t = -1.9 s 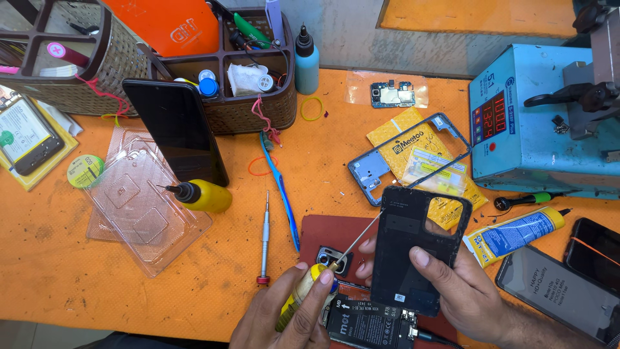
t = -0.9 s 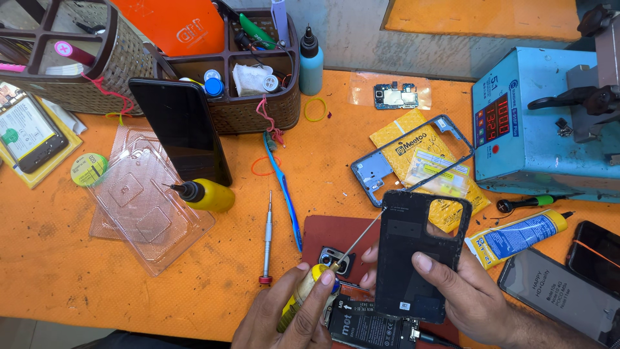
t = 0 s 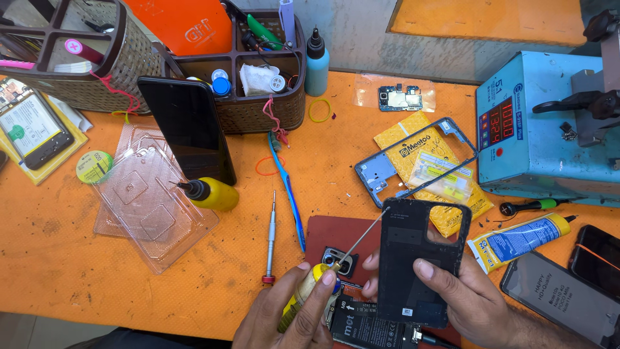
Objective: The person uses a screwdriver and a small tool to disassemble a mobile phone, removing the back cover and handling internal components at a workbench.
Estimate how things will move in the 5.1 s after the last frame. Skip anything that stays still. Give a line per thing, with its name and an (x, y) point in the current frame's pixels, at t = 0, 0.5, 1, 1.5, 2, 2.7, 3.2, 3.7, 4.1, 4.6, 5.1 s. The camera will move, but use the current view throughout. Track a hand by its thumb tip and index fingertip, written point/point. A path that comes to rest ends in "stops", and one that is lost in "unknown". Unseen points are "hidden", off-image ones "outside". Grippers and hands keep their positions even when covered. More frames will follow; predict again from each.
black phone back cover: (420, 262) (430, 246) (445, 219) (405, 223) (405, 223) (410, 224) (447, 224) (425, 280) (408, 288) stops
blue and yellow rotary tool with long metal tip: (315, 283) (304, 278) (292, 288) (332, 313) (348, 337) (297, 303) (297, 295) (331, 302) (328, 297) stops
left hand: (312, 316)/(330, 276) (305, 306)/(300, 267) (297, 316)/(281, 270) (331, 341)/(334, 293) (331, 346)/(352, 318) (301, 320)/(295, 280) (298, 321)/(293, 273) (328, 332)/(340, 288) (324, 327)/(337, 284) stops
right hand: (422, 265)/(390, 231) (431, 249)/(419, 219) (432, 212)/(440, 179) (427, 228)/(420, 212) (439, 256)/(435, 237) (400, 233)/(435, 158) (444, 222)/(448, 194) (432, 258)/(405, 202) (421, 270)/(398, 220) (416, 274)/(398, 217) (420, 269)/(394, 226)

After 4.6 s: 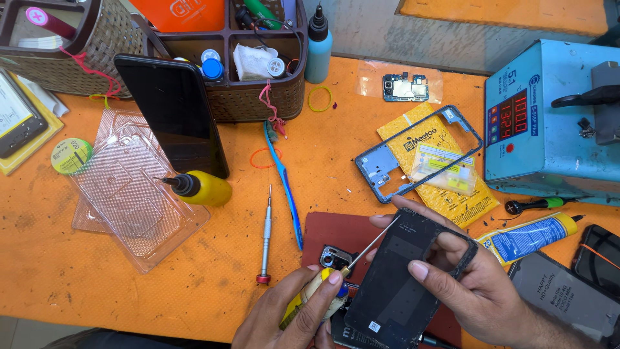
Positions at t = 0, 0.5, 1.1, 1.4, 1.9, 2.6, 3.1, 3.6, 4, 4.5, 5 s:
black phone back cover: (403, 283) (407, 282) (434, 285) (450, 288) (483, 305) (485, 303) (500, 312) (503, 314) (500, 314) (504, 324) (508, 330)
blue and yellow rotary tool with long metal tip: (325, 290) (326, 289) (327, 292) (327, 296) (334, 310) (326, 305) (327, 319) (329, 321) (329, 321) (301, 335) (272, 341)
left hand: (322, 321)/(336, 278) (323, 318)/(337, 278) (322, 318)/(337, 281) (328, 320)/(341, 285) (327, 341)/(351, 309) (324, 338)/(344, 305) (324, 343)/(349, 317) outside/(351, 322) outside/(347, 320) outside/(324, 332) (264, 339)/(274, 317)
right hand: (420, 269)/(401, 210) (424, 264)/(396, 219) (437, 261)/(403, 223) (450, 268)/(407, 230) (468, 289)/(418, 265) (470, 284)/(421, 256) (492, 303)/(432, 279) (488, 306)/(432, 286) (485, 306)/(430, 290) (489, 318)/(431, 310) (495, 321)/(442, 321)

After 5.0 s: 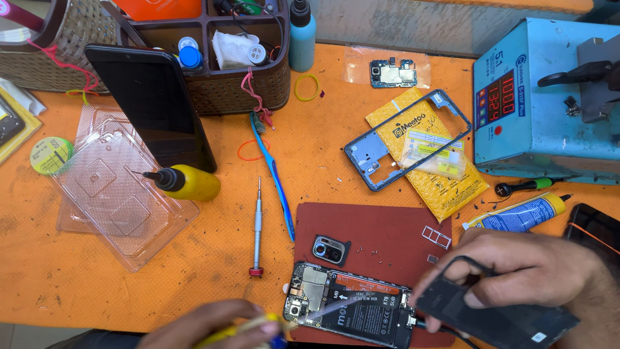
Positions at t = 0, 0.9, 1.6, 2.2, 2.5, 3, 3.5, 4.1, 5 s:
black phone back cover: (494, 310) (482, 298) (481, 301) (445, 239) (440, 235) (440, 235) (440, 235) (440, 235) (453, 239)
blue and yellow rotary tool with long metal tip: (263, 333) (311, 311) (294, 294) (295, 294) (318, 301) (338, 315) (346, 330) (290, 317) (288, 249)
left hand: (256, 331)/(265, 309) (299, 336)/(322, 307) (280, 321)/(303, 289) (294, 325)/(301, 286) (306, 324)/(328, 298) (334, 340)/(350, 313) (341, 344)/(346, 320) (270, 309)/(288, 290) (332, 319)/(320, 274)
right hand: (481, 302)/(430, 305) (465, 289)/(412, 272) (471, 296)/(422, 280) (422, 236)/(433, 180) (421, 244)/(413, 223) (433, 265)/(442, 251) (440, 286)/(454, 268) (474, 178)/(488, 169) (462, 233)/(447, 212)

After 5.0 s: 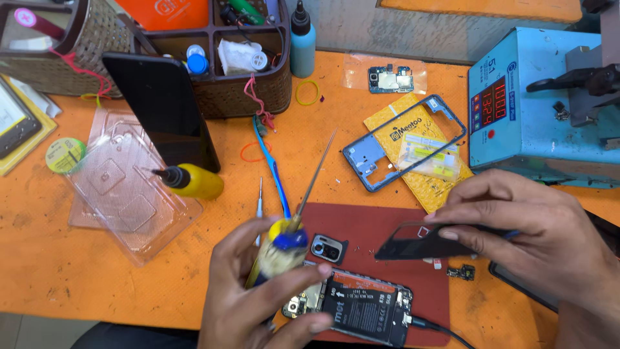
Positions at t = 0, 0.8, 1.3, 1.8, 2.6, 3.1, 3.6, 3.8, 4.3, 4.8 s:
black phone back cover: (446, 242) (389, 201) (437, 217) (489, 163) (473, 141) (473, 144) (484, 150) (488, 152) (498, 154) (493, 156)
blue and yellow rotary tool with long metal tip: (284, 252) (325, 225) (327, 234) (365, 305) (345, 291) (343, 295) (340, 298) (340, 298) (341, 297) (328, 290)
left hand: (326, 320)/(315, 277) (335, 255)/(348, 257) (346, 266)/(354, 256) (360, 326)/(365, 279) (341, 316)/(358, 277) (350, 308)/(355, 283) (351, 312)/(355, 287) (350, 312)/(354, 287) (354, 305)/(356, 284) (340, 303)/(346, 280)
right hand: (455, 237)/(440, 217) (508, 275)/(484, 190) (461, 239)/(401, 165) (547, 163)/(478, 111) (513, 140)/(452, 104) (506, 143)/(448, 107) (507, 154)/(459, 109) (503, 156)/(462, 118) (508, 161)/(474, 122) (506, 163)/(469, 121)

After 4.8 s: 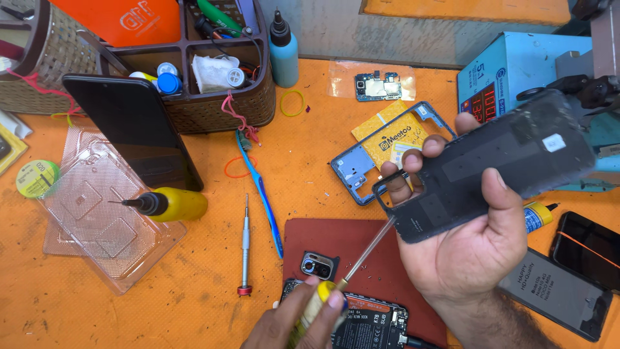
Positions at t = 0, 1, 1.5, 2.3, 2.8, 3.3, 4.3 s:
black phone back cover: (486, 167) (468, 163) (468, 163) (471, 162) (473, 163) (463, 164) (459, 159)
blue and yellow rotary tool with long metal tip: (323, 302) (322, 303) (321, 302) (324, 304) (324, 304) (301, 294) (302, 297)
left hand: (335, 315)/(340, 292) (328, 317)/(338, 292) (325, 315)/(337, 293) (330, 320)/(340, 296) (329, 320)/(336, 294) (310, 323)/(317, 285) (304, 324)/(316, 293)
right hand: (500, 174)/(461, 129) (493, 164)/(446, 117) (487, 161)/(444, 116) (490, 161)/(444, 115) (492, 161)/(445, 114) (482, 159)/(432, 121) (471, 149)/(419, 128)

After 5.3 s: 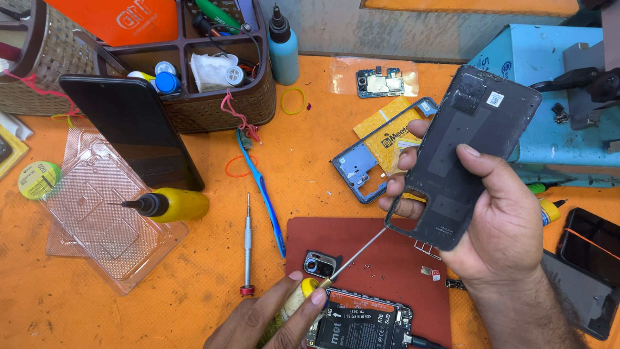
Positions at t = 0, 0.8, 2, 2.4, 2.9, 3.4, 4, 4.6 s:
black phone back cover: (463, 158) (460, 159) (458, 162) (453, 163) (453, 164) (450, 165) (440, 174) (432, 182)
left hand: (313, 323)/(320, 294) (313, 320)/(323, 292) (313, 324)/(320, 290) (311, 329)/(318, 291) (310, 327)/(319, 290) (312, 330)/(318, 289) (301, 319)/(315, 280) (305, 315)/(316, 279)
right hand: (475, 149)/(418, 127) (471, 150)/(414, 130) (466, 154)/(409, 134) (459, 155)/(402, 139) (460, 155)/(403, 138) (457, 155)/(403, 139) (447, 164)/(399, 141) (437, 174)/(388, 147)

